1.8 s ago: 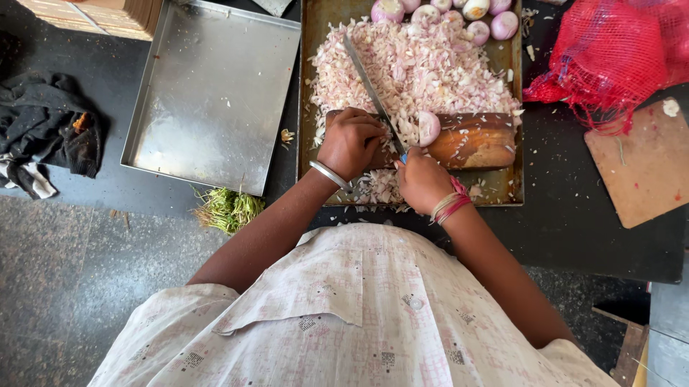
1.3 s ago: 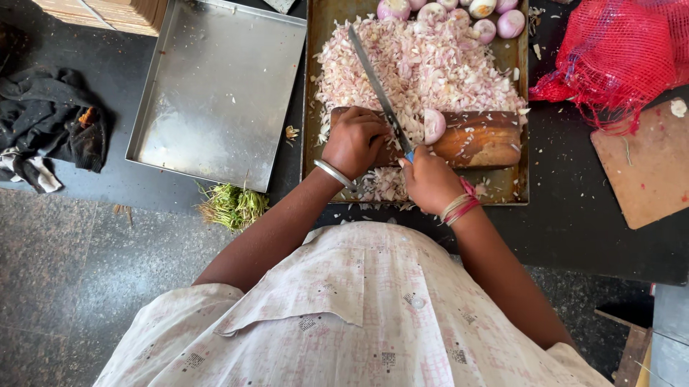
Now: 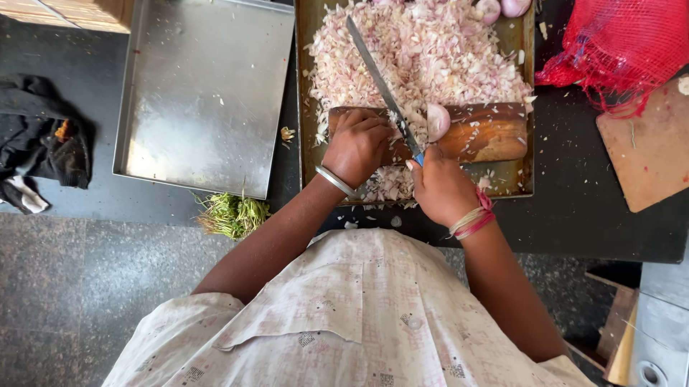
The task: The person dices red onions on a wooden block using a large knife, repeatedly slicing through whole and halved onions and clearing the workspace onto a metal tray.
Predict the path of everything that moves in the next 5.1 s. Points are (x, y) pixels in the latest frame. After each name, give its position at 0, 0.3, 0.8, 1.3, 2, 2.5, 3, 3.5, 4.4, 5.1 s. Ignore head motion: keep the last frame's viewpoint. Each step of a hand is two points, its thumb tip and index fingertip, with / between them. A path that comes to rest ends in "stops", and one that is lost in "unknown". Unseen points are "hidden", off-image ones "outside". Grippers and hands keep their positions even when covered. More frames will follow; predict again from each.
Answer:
long knife with blue handle: (389, 99) (386, 95) (395, 89) (456, 94) (423, 84) (423, 82) (390, 101) (399, 109) (392, 106) (399, 104)
peeled red onion half: (437, 121) (437, 121) (437, 121) (435, 112) (381, 124) (387, 129) (395, 144) (410, 145) stops
left hand: (386, 137)/(390, 131) (382, 139)/(390, 130) (380, 136)/(385, 128) (442, 132)/(437, 81) (387, 123)/(386, 99) (387, 137)/(385, 114) (379, 134)/(381, 125) (387, 116)/(388, 100) (392, 109)/(386, 99) (391, 123)/(386, 111)
right hand: (412, 164)/(430, 162) (407, 166)/(425, 164) (418, 144)/(433, 140) (469, 161)/(486, 156) (455, 147)/(468, 140) (446, 154)/(460, 149) (411, 166)/(425, 156) (413, 161)/(424, 161) (403, 171)/(412, 162) (419, 168)/(428, 166)

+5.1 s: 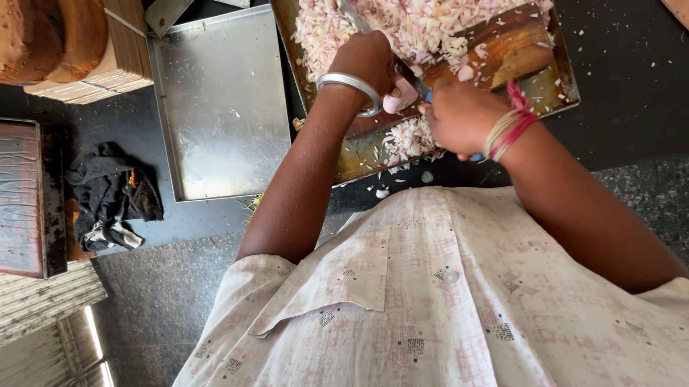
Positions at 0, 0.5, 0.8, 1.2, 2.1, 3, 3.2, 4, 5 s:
long knife with blue handle: (393, 61) (387, 64) (385, 58) (387, 66) (424, 30) (410, 43) (401, 17) (402, 25) (408, 45)
peeled red onion half: (399, 98) (399, 98) (399, 98) (399, 98) (408, 84) (387, 75) (385, 79) (390, 75) (410, 81)
left hand: (392, 84)/(382, 73) (390, 76)/(379, 69) (389, 74)/(379, 71) (390, 79)/(381, 73) (397, 92)/(395, 82) (418, 91)/(378, 68) (394, 93)/(387, 62) (401, 87)/(391, 71) (409, 91)/(406, 60)
right hand: (435, 121)/(447, 116) (423, 114)/(438, 115) (427, 119)/(439, 115) (424, 128)/(434, 111) (462, 101)/(476, 104) (448, 100)/(458, 99) (441, 85)/(453, 80) (444, 94)/(439, 80) (454, 106)/(466, 84)

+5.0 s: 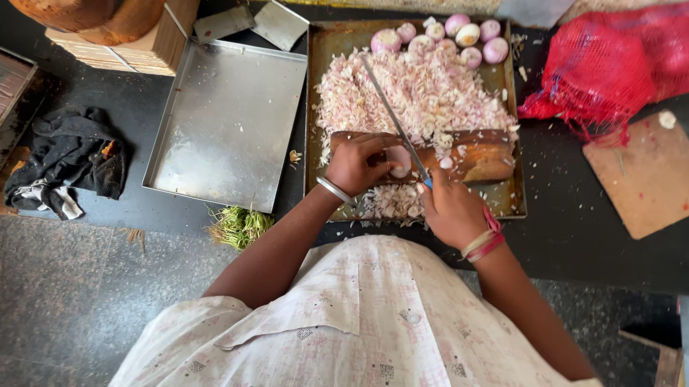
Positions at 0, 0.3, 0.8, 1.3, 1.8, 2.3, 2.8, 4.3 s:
long knife with blue handle: (401, 131) (391, 131) (408, 126) (404, 138) (391, 125) (390, 133) (387, 127) (406, 130)
left hand: (391, 166)/(396, 142) (392, 163)/(393, 155) (392, 167)/(390, 157) (392, 166)/(391, 159) (390, 165)/(391, 158) (389, 163)/(389, 156) (387, 165)/(389, 156) (402, 166)/(400, 152)
right hand: (423, 189)/(436, 176) (415, 193)/(434, 182) (423, 183)/(435, 182) (410, 190)/(426, 186) (411, 186)/(426, 181) (405, 185)/(420, 180) (406, 188)/(423, 181) (418, 186)/(437, 177)

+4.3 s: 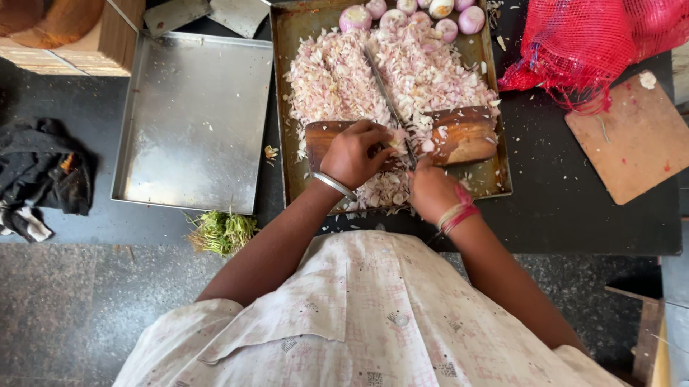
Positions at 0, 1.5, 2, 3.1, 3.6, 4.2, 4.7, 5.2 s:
long knife with blue handle: (393, 113) (384, 113) (384, 116) (406, 119) (402, 117) (384, 130) (380, 121) (390, 117)
handful of chopped onion: hidden hidden hidden (395, 138) (378, 134) (376, 143) (383, 145) (384, 142)
left hand: (392, 152)/(389, 138) (384, 143)/(381, 136) (376, 143)/(381, 137) (390, 141)/(389, 128) (375, 145)/(378, 106) (374, 144)/(372, 138) (377, 148)/(377, 140) (376, 147)/(379, 142)
right hand: (409, 171)/(427, 160) (394, 170)/(410, 172) (400, 169)/(409, 171) (417, 178)/(433, 187) (420, 178)/(432, 172) (392, 190)/(404, 193) (408, 179)/(424, 176) (406, 173)/(420, 174)

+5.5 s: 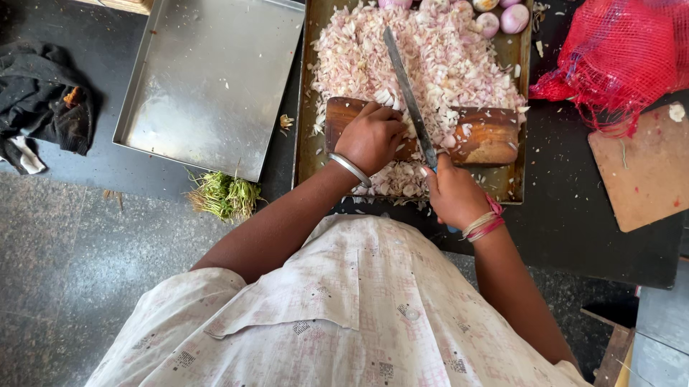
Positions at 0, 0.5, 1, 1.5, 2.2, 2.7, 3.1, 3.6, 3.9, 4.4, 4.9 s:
long knife with blue handle: (413, 108) (409, 107) (411, 105) (403, 114) (396, 117) (388, 107) (404, 115) (420, 131) (440, 129) (442, 69) (405, 143)
handful of chopped onion: (409, 131) (410, 131) (406, 131) (400, 139) (400, 142) (400, 142) hidden hidden hidden hidden hidden
left hand: (397, 136)/(403, 131) (402, 134)/(403, 131) (400, 136)/(399, 127) (394, 154)/(396, 147) (392, 153)/(392, 143) (393, 155)/(391, 147) (365, 107)/(350, 99) (386, 124)/(376, 112) (389, 131)/(374, 112) (390, 123)/(374, 90) (359, 104)/(342, 91)
right hand: (424, 170)/(438, 169) (414, 168)/(429, 174) (426, 165)/(437, 173) (418, 179)/(427, 172) (412, 178)/(425, 181) (403, 162)/(416, 164) (425, 164)/(436, 168) (437, 199)/(449, 195) (490, 178)/(500, 169) (510, 75)/(516, 64) (442, 194)/(442, 168)

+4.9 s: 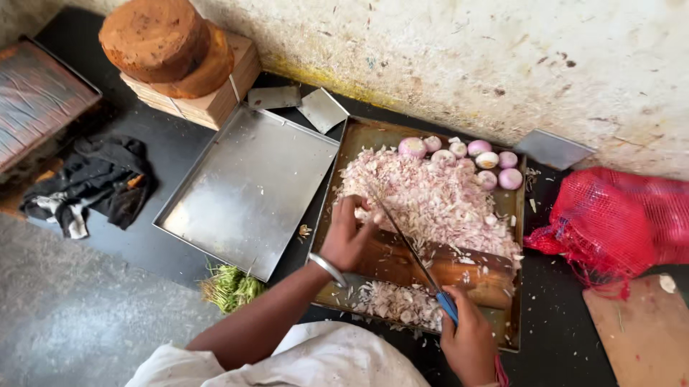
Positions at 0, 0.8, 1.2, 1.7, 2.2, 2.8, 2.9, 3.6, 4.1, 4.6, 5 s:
long knife with blue handle: (415, 256) (488, 206) (489, 202) (483, 205) (461, 210) (427, 225) (431, 215) (416, 221) (427, 219) (413, 220) (424, 216)
small peeled red onion: (432, 144) hidden hidden (440, 128) (425, 228) (414, 249) stops
left hand: (377, 219)/(364, 207) (437, 132)/(435, 132) (424, 148)/(428, 143) (432, 137)/(436, 117) (421, 241)/(420, 223) (406, 258)/(411, 246) (405, 258)/(411, 246) (406, 261)/(411, 255) stops
right hand: (448, 308)/(447, 283) (474, 263)/(483, 253) (476, 273)/(486, 263) (468, 273)/(477, 261) (458, 270)/(462, 256) (428, 289)/(439, 294) (428, 280)/(439, 284) (416, 279)/(430, 283) (428, 282)/(442, 278) (414, 275)/(430, 277) (423, 276)/(437, 278)

